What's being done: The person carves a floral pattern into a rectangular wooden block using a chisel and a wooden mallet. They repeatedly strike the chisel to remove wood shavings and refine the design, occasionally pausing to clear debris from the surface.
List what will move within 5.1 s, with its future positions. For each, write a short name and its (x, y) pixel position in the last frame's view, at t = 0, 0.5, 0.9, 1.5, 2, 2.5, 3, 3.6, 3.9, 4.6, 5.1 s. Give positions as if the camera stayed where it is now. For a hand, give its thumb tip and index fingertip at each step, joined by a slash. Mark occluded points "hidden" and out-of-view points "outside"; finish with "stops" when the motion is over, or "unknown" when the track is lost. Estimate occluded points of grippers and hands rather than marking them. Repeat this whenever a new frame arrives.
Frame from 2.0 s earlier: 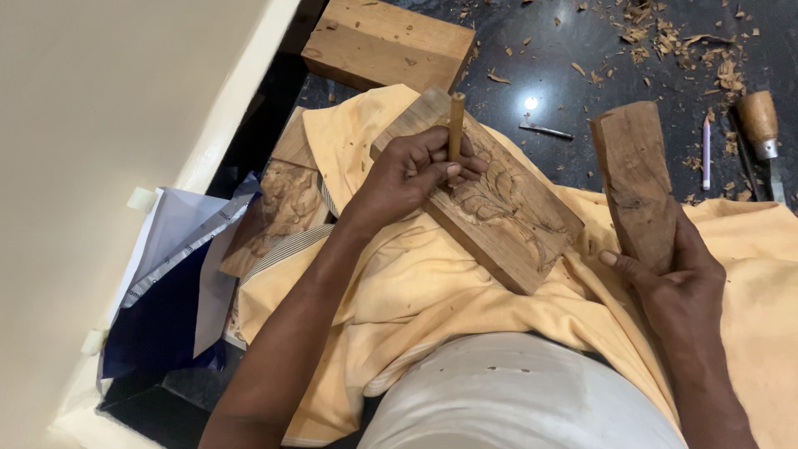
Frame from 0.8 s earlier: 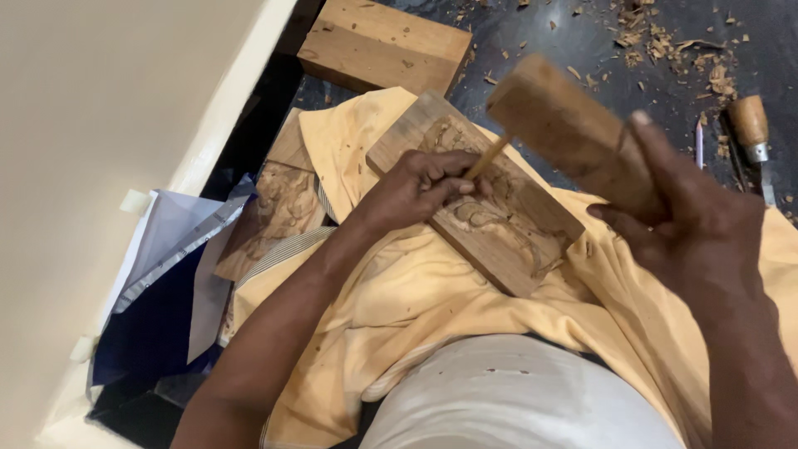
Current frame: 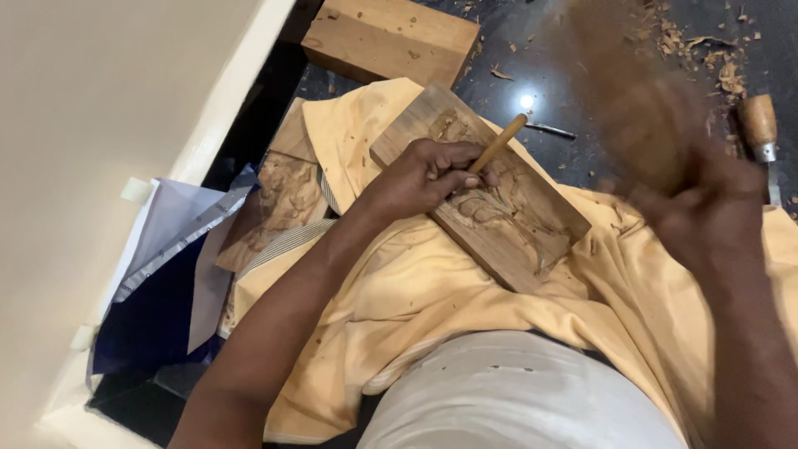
thin wooden-handled chisel: (493, 148) (432, 113) (442, 126) (460, 131) (477, 152) (488, 157) (485, 166) (378, 95) (376, 112) (447, 130) (458, 141)
wooden block mallet: (623, 94) (645, 130) (639, 163) (623, 165) (599, 113) (629, 106) (575, 144) (652, 163) (647, 166) (635, 170) (632, 172)
left hand: (477, 179)/(496, 164) (449, 141)/(458, 129) (453, 149)/(454, 126) (465, 161)/(468, 136) (471, 179)/(479, 148) (473, 182)/(476, 148) (471, 190)/(478, 156) (390, 111)/(403, 99) (401, 136)/(414, 119) (457, 159)/(458, 143) (471, 173)/(468, 156)
right hand: (606, 186)/(653, 92) (602, 211)/(670, 140) (601, 234)/(657, 170) (592, 238)/(650, 173) (588, 209)/(668, 118) (595, 203)/(676, 126) (572, 228)/(627, 138) (607, 238)/(660, 175) (604, 238)/(656, 179) (599, 243)/(650, 180) (598, 243)/(650, 183)

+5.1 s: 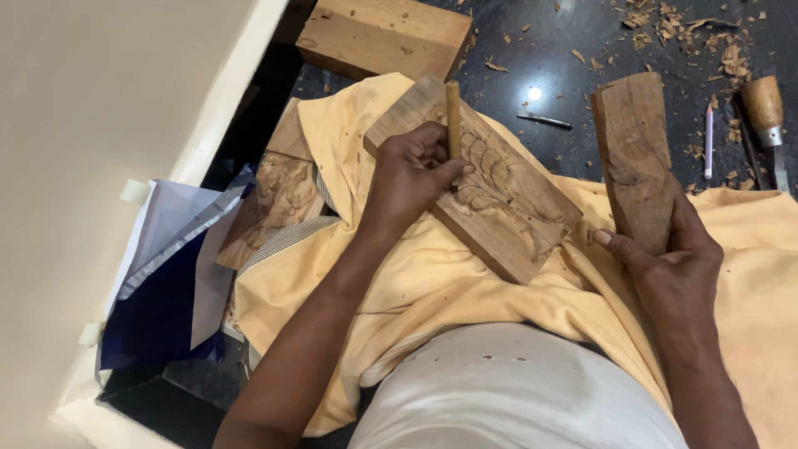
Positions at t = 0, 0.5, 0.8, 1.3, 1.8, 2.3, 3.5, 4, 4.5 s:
thin wooden-handled chisel: (454, 133) (440, 131) (442, 133) (456, 139) (466, 146) (460, 190) (431, 157) (442, 155) (477, 141)
wooden block mallet: (633, 160) (630, 157) (632, 152) (564, 59) (615, 62) (666, 81) (662, 152) (656, 153) (675, 83)
left hand: (469, 165)/(465, 148) (458, 161)/(455, 149) (460, 162)/(456, 148) (465, 173)/(463, 147) (468, 177)/(463, 147) (462, 204)/(463, 185) (444, 178)/(455, 155) (448, 178)/(461, 156) (461, 171)/(475, 154)
right hand: (599, 234)/(652, 171) (595, 233)/(647, 169) (595, 230)/(648, 162) (578, 134)/(633, 21) (610, 127)/(647, 59) (608, 182)/(678, 119) (609, 227)/(655, 177) (609, 227)/(660, 169) (617, 159)/(686, 89)

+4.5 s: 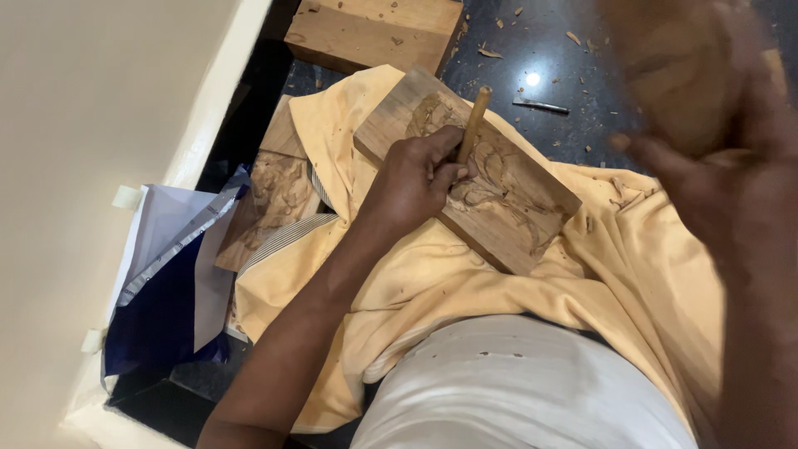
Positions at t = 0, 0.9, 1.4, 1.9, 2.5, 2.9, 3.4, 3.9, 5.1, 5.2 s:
thin wooden-handled chisel: (470, 133) (477, 131) (442, 184) (440, 130) (478, 139) (494, 142) (357, 100) (417, 129) (455, 130) (457, 131)
wooden block mallet: (671, 65) (613, 60) (631, 76) (641, 121) (727, 78) (695, 63) (629, 150) (620, 154) (634, 128) (638, 113)
left hand: (455, 165)/(469, 146) (459, 171)/(469, 150) (454, 202)/(458, 195) (455, 164)/(453, 136) (470, 175)/(473, 144) (478, 176)/(482, 150) (390, 122)/(390, 102) (439, 155)/(440, 135) (458, 161)/(466, 149) (459, 160)/(467, 149)
right hand: (614, 146)/(682, 71) (582, 133)/(615, 37) (595, 165)/(661, 81) (607, 204)/(676, 131) (637, 165)/(700, 122) (606, 151)/(664, 71) (597, 226)/(641, 171) (594, 229)/(637, 172) (598, 216)/(641, 154) (598, 206)/(644, 141)

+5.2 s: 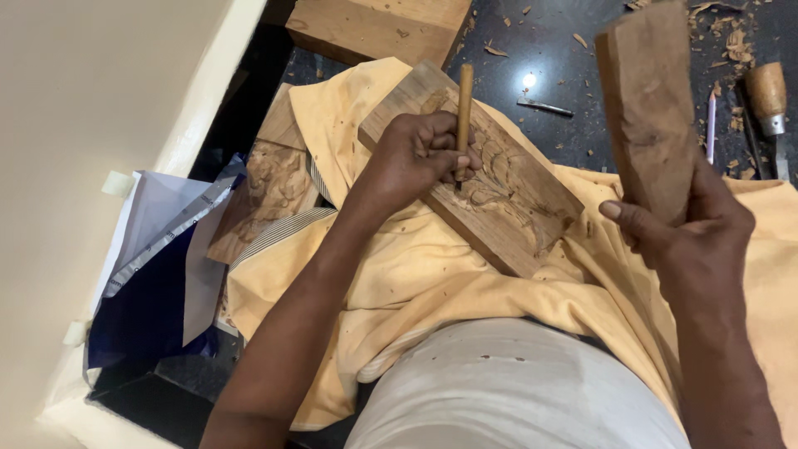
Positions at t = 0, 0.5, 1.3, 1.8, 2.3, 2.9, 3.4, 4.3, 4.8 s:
thin wooden-handled chisel: (464, 125) (480, 135) (471, 132) (465, 131) (490, 150) (491, 154) (453, 127) (493, 151) (478, 140)
wooden block mallet: (648, 112) (685, 81) (617, 92) (685, 99) (572, 124) (604, 108) (710, 99) (575, 118) (602, 129)
left hand: (465, 155)/(474, 144) (471, 167)/(487, 147) (477, 215)/(497, 191) (470, 163)/(476, 149) (478, 178)/(491, 154) (474, 187)/(487, 156) (470, 159)/(472, 138) (480, 183)/(492, 154) (490, 199)/(500, 176)
right hand: (605, 205)/(653, 140) (611, 168)/(684, 92) (600, 187)/(683, 88) (629, 186)/(698, 115) (609, 200)/(633, 107) (607, 203)/(680, 103) (639, 191)/(731, 116) (594, 203)/(643, 112) (611, 212)/(677, 122)

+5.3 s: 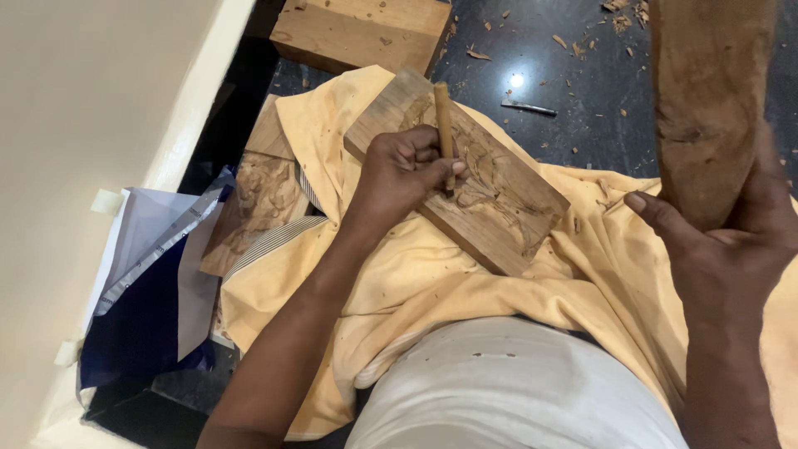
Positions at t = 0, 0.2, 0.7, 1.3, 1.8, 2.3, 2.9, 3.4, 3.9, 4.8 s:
thin wooden-handled chisel: (445, 135) (453, 141) (463, 138) (479, 152) (418, 135) (474, 135) (474, 141) (472, 144) (465, 148) (446, 132)
wooden block mallet: (708, 106) (696, 105) (736, 95) (556, 99) (726, 73) (679, 125) (700, 112) (622, 91) (552, 72) (694, 71)
left hand: (459, 163)/(463, 156) (465, 169)/(467, 156) (473, 174)/(470, 156) (478, 180)/(479, 153) (448, 166)/(452, 153) (473, 167)/(485, 151) (470, 173)/(484, 159) (467, 180)/(483, 166) (465, 181)/(480, 167) (459, 161)/(462, 144)
right hand: (629, 192)/(724, 122) (625, 194)/(721, 121) (637, 176)/(716, 123) (600, 140)/(625, 67) (638, 148)/(693, 120) (613, 210)/(650, 182) (618, 205)/(654, 189) (644, 127)/(674, 103) (601, 123)/(621, 56) (626, 178)/(677, 134)

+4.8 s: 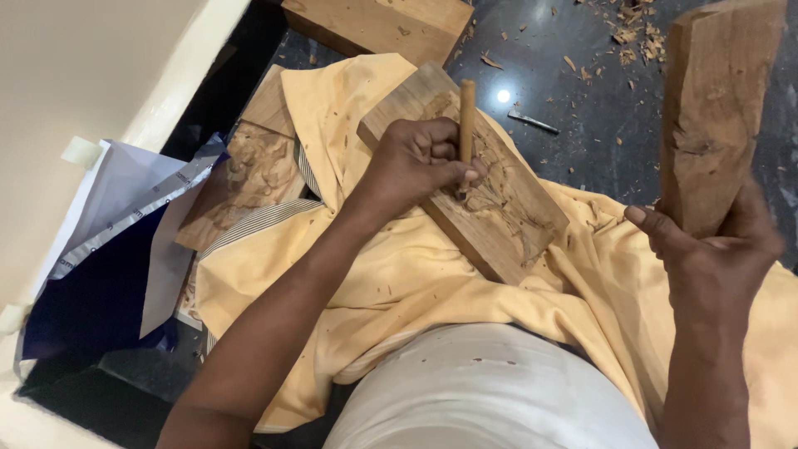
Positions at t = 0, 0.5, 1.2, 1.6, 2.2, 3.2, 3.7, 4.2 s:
thin wooden-handled chisel: (466, 135) (479, 145) (514, 173) (428, 65) (475, 133) (512, 160) (509, 165) (490, 133)
wooden block mallet: (716, 117) (714, 116) (602, 135) (636, 180) (629, 181) (736, 127) (620, 129) (685, 130)
left hand: (476, 167)/(480, 150) (483, 176)/(488, 159) (494, 206)/(511, 188) (458, 93)/(461, 70) (482, 163)/(492, 147) (495, 187)/(506, 181) (491, 194)/(504, 185) (486, 164)/(499, 153)
right hand: (634, 208)/(688, 174) (632, 206)/(688, 166) (600, 221)/(662, 147) (592, 247)/(608, 224) (591, 245)/(607, 221) (637, 201)/(689, 179) (608, 215)/(678, 141) (616, 215)/(685, 158)

